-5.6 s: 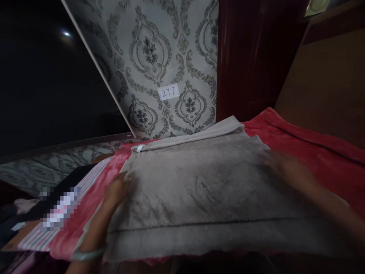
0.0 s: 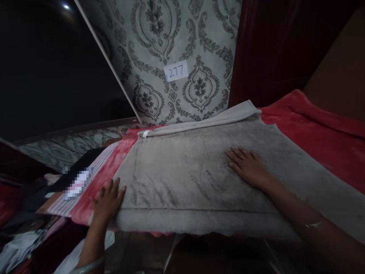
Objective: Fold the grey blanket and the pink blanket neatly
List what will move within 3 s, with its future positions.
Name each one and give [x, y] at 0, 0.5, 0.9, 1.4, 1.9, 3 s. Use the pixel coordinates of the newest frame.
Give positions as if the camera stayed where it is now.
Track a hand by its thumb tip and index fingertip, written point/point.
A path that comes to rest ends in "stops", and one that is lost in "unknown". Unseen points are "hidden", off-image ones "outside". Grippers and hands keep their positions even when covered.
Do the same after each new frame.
left hand: [123, 187]/[118, 180] [180, 166]/[179, 156] [179, 166]/[178, 156] [247, 187]/[237, 162] [183, 179]/[179, 164] [180, 150]/[179, 142]
right hand: [229, 163]/[226, 153] [249, 158]/[247, 147] [291, 168]/[292, 154] [252, 159]/[252, 148] [254, 163]/[252, 152] [224, 143]/[221, 136]

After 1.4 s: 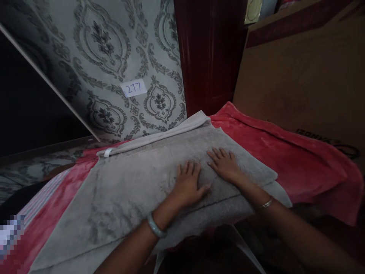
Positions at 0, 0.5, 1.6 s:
left hand: [207, 186]/[198, 165] [153, 195]/[148, 179] [148, 165]/[148, 157]
right hand: [209, 160]/[208, 151] [211, 163]/[210, 154] [188, 150]/[185, 144]

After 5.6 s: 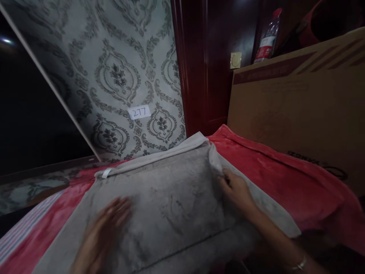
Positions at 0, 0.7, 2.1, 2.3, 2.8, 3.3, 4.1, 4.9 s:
grey fleece blanket: [163, 205] [181, 199] [166, 207] [166, 209] [163, 210] [161, 210] stops
right hand: [219, 178]/[216, 178] [205, 226]/[190, 212] [222, 226]/[205, 204] [221, 225]/[205, 204] [222, 229]/[202, 208] [220, 230]/[199, 213] [219, 231]/[199, 215] [219, 232]/[199, 216]

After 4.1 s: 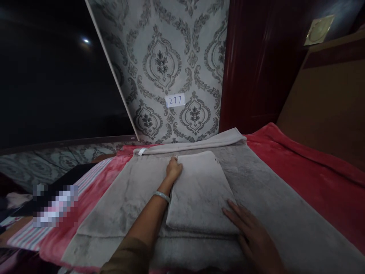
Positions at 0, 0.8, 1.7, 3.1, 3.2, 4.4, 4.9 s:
left hand: [181, 165]/[178, 160] [176, 163]/[175, 163] [197, 187]/[190, 173] [197, 174]/[199, 167] [192, 168]/[193, 160] [193, 182]/[193, 170] [187, 166]/[185, 160]
right hand: [245, 234]/[225, 210] [246, 234]/[225, 211] [201, 180]/[195, 171] [186, 225]/[175, 202] [188, 225]/[175, 202] [184, 269]/[169, 232] [182, 271]/[168, 232]

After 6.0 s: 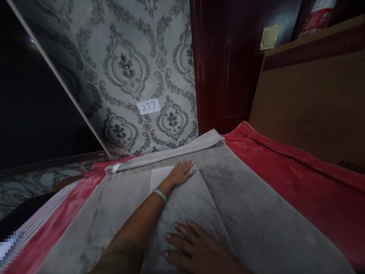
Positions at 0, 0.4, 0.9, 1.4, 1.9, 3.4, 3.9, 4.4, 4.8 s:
grey fleece blanket: [168, 213] [170, 215] [163, 220] [159, 223] [158, 220] [159, 225] [167, 217] [168, 215] [167, 212]
left hand: [192, 172]/[194, 164] [190, 167]/[188, 159] [176, 200]/[176, 185] [141, 206]/[141, 194] [41, 272]/[45, 267] [157, 209]/[166, 189] [187, 253]/[195, 241] [184, 249]/[195, 245] [191, 246]/[198, 244]
right hand: outside/[164, 258] outside/[163, 258] outside/[165, 264] outside/[167, 262] outside/[168, 263] [195, 206]/[183, 196] [189, 197]/[182, 191] [182, 175]/[184, 175] [187, 172]/[187, 175]

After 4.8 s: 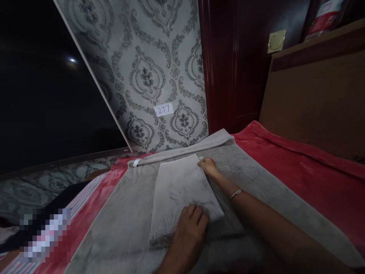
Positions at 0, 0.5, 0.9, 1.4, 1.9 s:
grey fleece blanket: [182, 196] [185, 197] [190, 196] [192, 195] [195, 196]
left hand: [203, 220]/[210, 218] [209, 221]/[217, 218] [215, 225]/[220, 223] [218, 246]/[225, 232] [174, 243]/[171, 215]
right hand: [199, 165]/[199, 168] [203, 165]/[200, 161] [207, 168]/[205, 161] [205, 171]/[207, 162] [206, 177]/[205, 167]

